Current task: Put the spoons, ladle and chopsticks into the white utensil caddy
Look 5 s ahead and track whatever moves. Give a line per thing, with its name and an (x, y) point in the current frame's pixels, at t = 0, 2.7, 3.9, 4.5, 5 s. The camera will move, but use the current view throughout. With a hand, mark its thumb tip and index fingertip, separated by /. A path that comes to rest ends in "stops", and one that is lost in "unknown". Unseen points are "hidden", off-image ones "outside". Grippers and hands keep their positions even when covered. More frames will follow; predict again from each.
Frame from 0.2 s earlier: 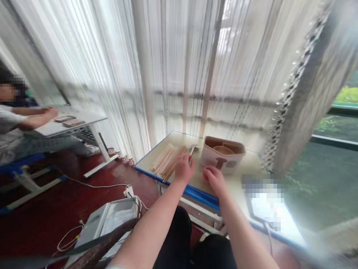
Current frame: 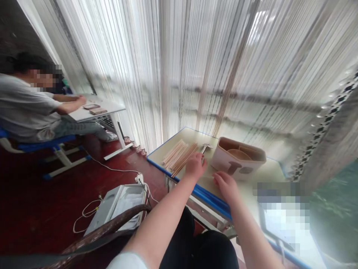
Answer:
slotted steel ladle: (204, 150) (204, 150) (206, 162) (205, 160) (196, 159)
left hand: (205, 161)/(204, 159) (198, 159)/(200, 160) (198, 159)/(200, 160) (197, 154)/(197, 154) (195, 152)/(197, 154)
right hand: (215, 175)/(212, 178) (201, 169)/(199, 165) (208, 171)/(209, 166) (210, 175)/(206, 172) (203, 175)/(201, 173)

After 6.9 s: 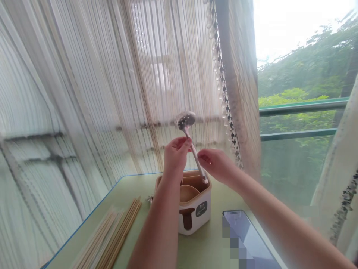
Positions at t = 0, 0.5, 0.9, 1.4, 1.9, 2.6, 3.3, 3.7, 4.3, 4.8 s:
slotted steel ladle: (192, 147) (196, 154) (196, 162) (199, 170) (198, 172) (195, 170) (195, 171) (191, 177) (174, 176) (174, 177)
left hand: (192, 138)/(191, 139) (196, 144)/(197, 148) (199, 153)/(200, 154) (202, 155)/(204, 157) (204, 161)/(208, 162) (194, 153)/(198, 153) (193, 162)/(200, 142) (200, 165)/(201, 157) (183, 156)/(176, 155) (188, 164)/(183, 151)
right hand: (201, 159)/(198, 163) (203, 169)/(200, 172) (219, 173)/(217, 165) (213, 179)/(210, 171) (216, 178)/(212, 175) (210, 185)/(208, 179) (206, 193)/(205, 184) stops

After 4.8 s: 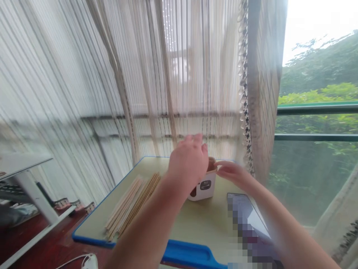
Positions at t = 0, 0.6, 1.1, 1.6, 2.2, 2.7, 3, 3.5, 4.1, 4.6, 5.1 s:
slotted steel ladle: (170, 180) (170, 180) (170, 180) (171, 194) (171, 194) (173, 190) (172, 191) (172, 182) (169, 173) (174, 168) (176, 170)
slotted steel ladle: hidden hidden hidden hidden hidden hidden hidden (173, 183) (170, 174) (173, 171) (170, 172)
left hand: (207, 142)/(203, 134) (155, 192)/(156, 187) (164, 200)/(168, 195) (166, 203)/(165, 193) (166, 202)/(163, 192) (167, 202)/(166, 200) (167, 203)/(166, 198) (165, 204)/(166, 197) (162, 207)/(166, 205) (162, 207)/(161, 208) (156, 203)/(162, 203)
right hand: (219, 171)/(216, 164) (178, 204)/(178, 200) (166, 196)/(167, 201) (167, 200)/(167, 200) (167, 200)/(168, 199) (168, 198)/(168, 197) (167, 198)/(168, 197) (167, 191)/(167, 188) (162, 190)/(165, 185) (165, 192)/(165, 185) (168, 190)/(168, 183)

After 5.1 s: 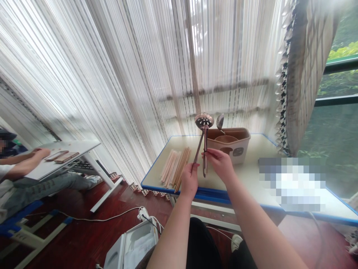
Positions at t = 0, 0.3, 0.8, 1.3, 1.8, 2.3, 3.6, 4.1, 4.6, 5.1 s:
slotted steel ladle: (220, 129) (220, 129) (220, 129) (220, 129) (220, 129) (220, 129) (220, 129) (217, 126) (227, 135) (229, 126)
slotted steel ladle: (206, 142) (207, 141) (210, 141) (210, 143) (209, 140) (209, 143) (258, 92) (253, 112) (247, 120) (245, 123)
slotted steel ladle: (199, 146) (196, 151) (196, 157) stops
left hand: (196, 164)/(199, 166) (193, 166)/(196, 165) (195, 169)/(194, 163) (203, 169)/(205, 165) (209, 173)/(208, 170) (208, 174)/(210, 172) (228, 127)/(230, 121) (224, 119)/(222, 109) (234, 111)/(230, 118) (247, 114)/(243, 116)
right hand: (206, 154)/(204, 150) (208, 153)/(206, 149) (210, 152)/(208, 149) (211, 152)/(208, 149) (210, 153)/(208, 150) (211, 153)/(208, 149) (254, 100)/(251, 98) (250, 121)/(246, 120) (249, 129)/(244, 127) (248, 132)/(245, 129)

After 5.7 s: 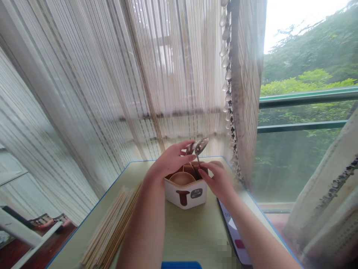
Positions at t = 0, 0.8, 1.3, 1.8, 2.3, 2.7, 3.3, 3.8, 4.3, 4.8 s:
slotted steel ladle: (191, 161) (199, 153) (205, 155) (199, 163) stops
slotted steel ladle: (199, 161) (207, 154) (213, 154) (215, 162) (205, 169) stops
slotted steel ladle: (155, 193) (155, 193) (155, 193) (156, 190) (158, 187) (161, 186) (158, 179) (157, 177) (174, 187) (172, 181)
left hand: (196, 156)/(198, 142) (214, 155)/(210, 141) (214, 160)/(216, 144) (177, 183)/(178, 174) (146, 226)/(148, 212) (140, 224)/(147, 217) (139, 220)/(140, 211) (137, 225)/(143, 214) (151, 238)/(158, 223) (149, 237)/(152, 226)
right hand: (202, 170)/(198, 166) (204, 169)/(198, 168) (207, 166)/(206, 162) (219, 164)/(220, 154) unknown

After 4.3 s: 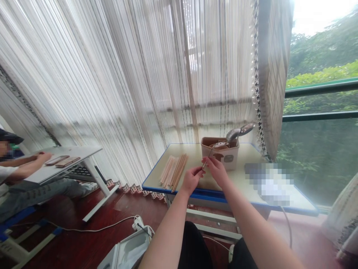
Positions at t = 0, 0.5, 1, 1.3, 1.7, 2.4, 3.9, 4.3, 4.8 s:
slotted steel ladle: (229, 140) (229, 140) (229, 140) (229, 140) (229, 140) (229, 140) (219, 136) (224, 134) (227, 133)
slotted steel ladle: (239, 134) (239, 134) (239, 134) (239, 134) (239, 134) (239, 134) (226, 128) (232, 127) (233, 126)
slotted steel ladle: (208, 159) (207, 154) (205, 154) (204, 155) (227, 155) (284, 134) (233, 135) (233, 134) (233, 131)
left hand: (203, 171)/(205, 168) (202, 171)/(202, 168) (202, 170)/(203, 173) (201, 174)/(197, 169) (228, 186)/(226, 179) (239, 146)/(233, 141) (229, 129)/(231, 122) (238, 129)/(237, 120) (231, 129)/(236, 116)
right hand: (207, 159)/(203, 159) (205, 159)/(202, 159) (204, 154)/(202, 151) (206, 150)/(204, 147) (231, 152)/(226, 148) (286, 128)/(282, 126) (232, 136)/(231, 135) (233, 136)/(231, 135) (230, 136)/(228, 136)

